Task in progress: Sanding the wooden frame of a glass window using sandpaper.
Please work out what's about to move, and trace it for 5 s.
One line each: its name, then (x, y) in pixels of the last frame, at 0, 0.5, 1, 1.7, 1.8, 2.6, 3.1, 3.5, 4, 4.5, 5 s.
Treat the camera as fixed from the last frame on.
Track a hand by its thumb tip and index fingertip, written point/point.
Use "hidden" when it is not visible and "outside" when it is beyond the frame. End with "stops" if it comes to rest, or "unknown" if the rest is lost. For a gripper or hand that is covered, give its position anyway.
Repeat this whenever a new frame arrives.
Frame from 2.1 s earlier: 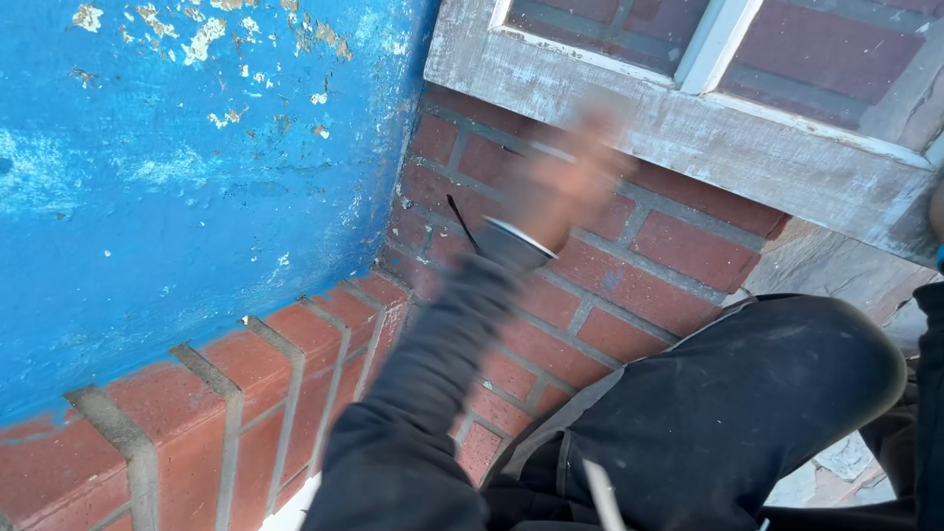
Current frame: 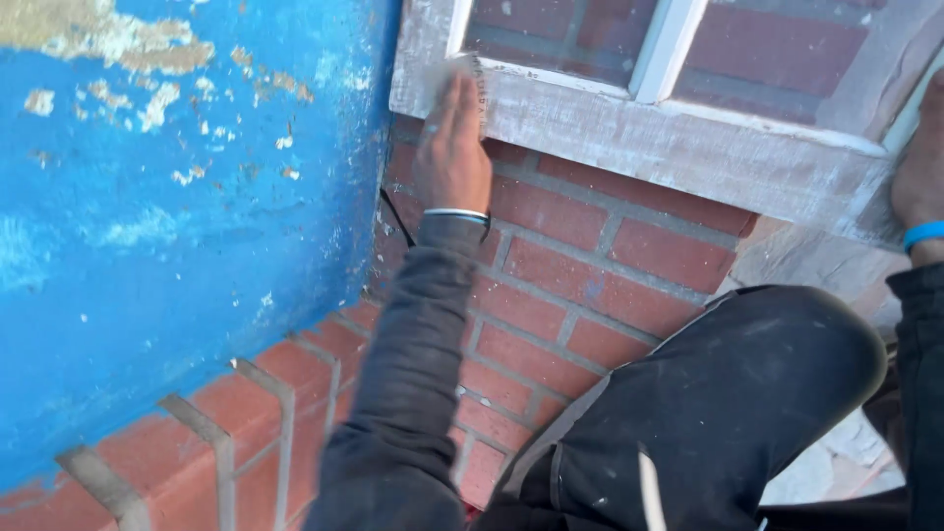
folded piece of sandpaper: (460, 86) (617, 129) (583, 80) (710, 107) (895, 178) (616, 139) (741, 193) (570, 39) (574, 40) (501, 26) outside
left hand: (514, 147)/(518, 79) (547, 166)/(554, 113) (604, 148)/(610, 82) (725, 192)/(747, 143) (817, 211)/(855, 166) (629, 217)/(671, 157) (720, 232)/(748, 200) (555, 82)/(584, 50) (538, 75)/(567, 54) (516, 70)/(537, 51) (502, 39)/(532, 13)

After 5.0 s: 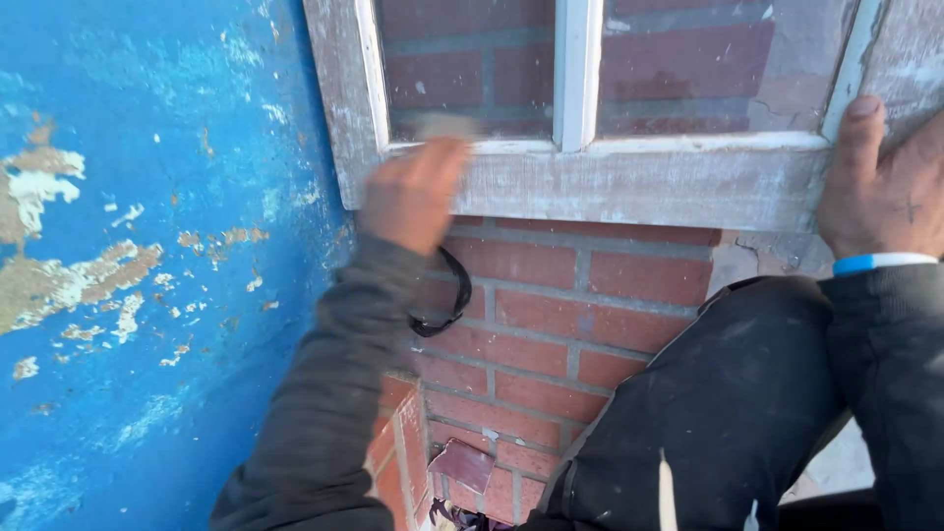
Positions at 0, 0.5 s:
folded piece of sandpaper: (445, 130) (509, 187)
left hand: (449, 165)/(469, 140) (500, 210)/(505, 196)
right hand: (872, 108)/(942, 95) (850, 143)/outside

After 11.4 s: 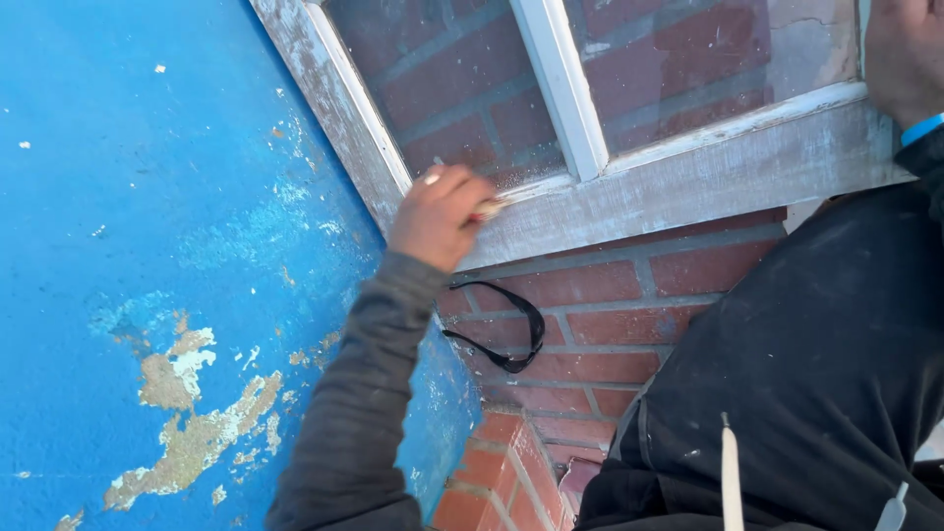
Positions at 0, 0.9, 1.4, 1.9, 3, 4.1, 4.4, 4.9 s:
folded piece of sandpaper: (485, 207) (490, 201) (532, 184) (457, 197) (509, 71) (465, 11) (485, 53) (503, 80)
left hand: (474, 211)/(488, 196) (490, 219)/(489, 194) (530, 197)/(526, 177) (464, 198)/(453, 195) (521, 78)/(523, 73) (485, 12)/(472, 1) (507, 55)/(495, 35) (515, 78)/(515, 72)

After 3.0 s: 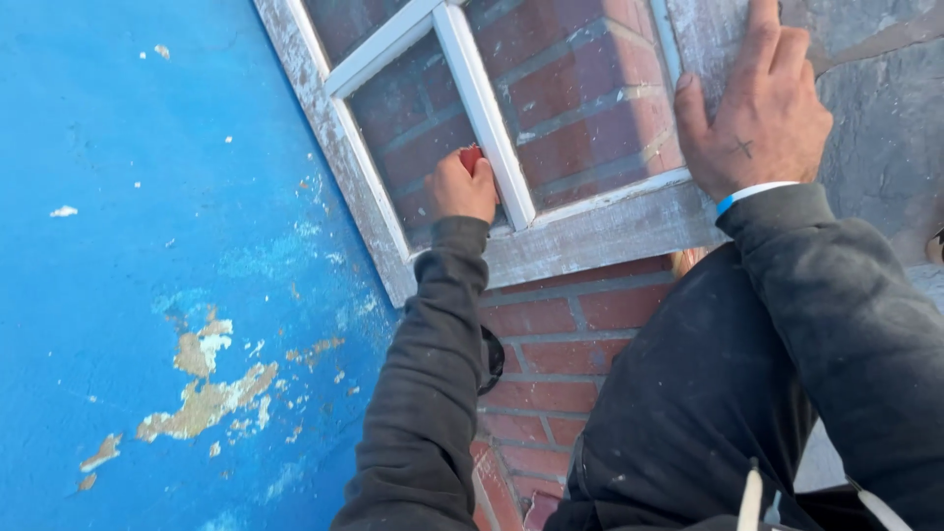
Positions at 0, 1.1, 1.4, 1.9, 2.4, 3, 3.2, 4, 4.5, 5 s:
folded piece of sandpaper: (470, 159) (442, 119) (452, 147) (463, 166) (474, 209) (477, 191) (493, 200) (481, 190) (485, 182) (465, 130)
left hand: (479, 164)/(482, 161) (456, 120)/(448, 113) (467, 149)/(461, 136) (471, 165)/(472, 160) (483, 207)/(474, 197) (486, 190)/(486, 186) (499, 202)/(495, 207) (488, 183)/(482, 199) (488, 177)/(479, 182) (473, 132)/(460, 127)
right hand: (696, 78)/outside (687, 80)/(750, 7) (681, 80)/(743, 14) (689, 79)/(747, 10) (685, 80)/(752, 11) (692, 84)/(741, 21) (697, 89)/(747, 23) (709, 89)/(749, 56) (715, 83)/(756, 30) (724, 79)/(767, 32)

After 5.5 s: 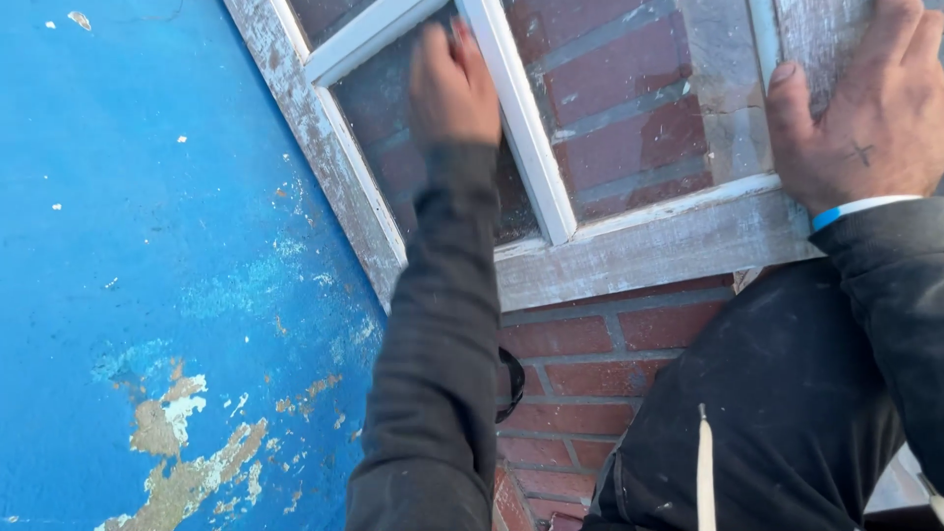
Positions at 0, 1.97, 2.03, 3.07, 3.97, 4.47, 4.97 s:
folded piece of sandpaper: (459, 40) (515, 169) (537, 219) (484, 83) (535, 201) (549, 237) (479, 219)
left hand: (474, 55)/(470, 57) (518, 165)/(499, 149) (530, 191)/(518, 194) (489, 77)/(483, 81) (536, 201)/(522, 192) (547, 235)/(537, 234) (493, 210)/(484, 199)
right hand: (802, 64)/outside (803, 68)/outside (812, 64)/outside (803, 65)/outside (794, 63)/outside (827, 61)/(905, 7) (747, 123)/(817, 30)

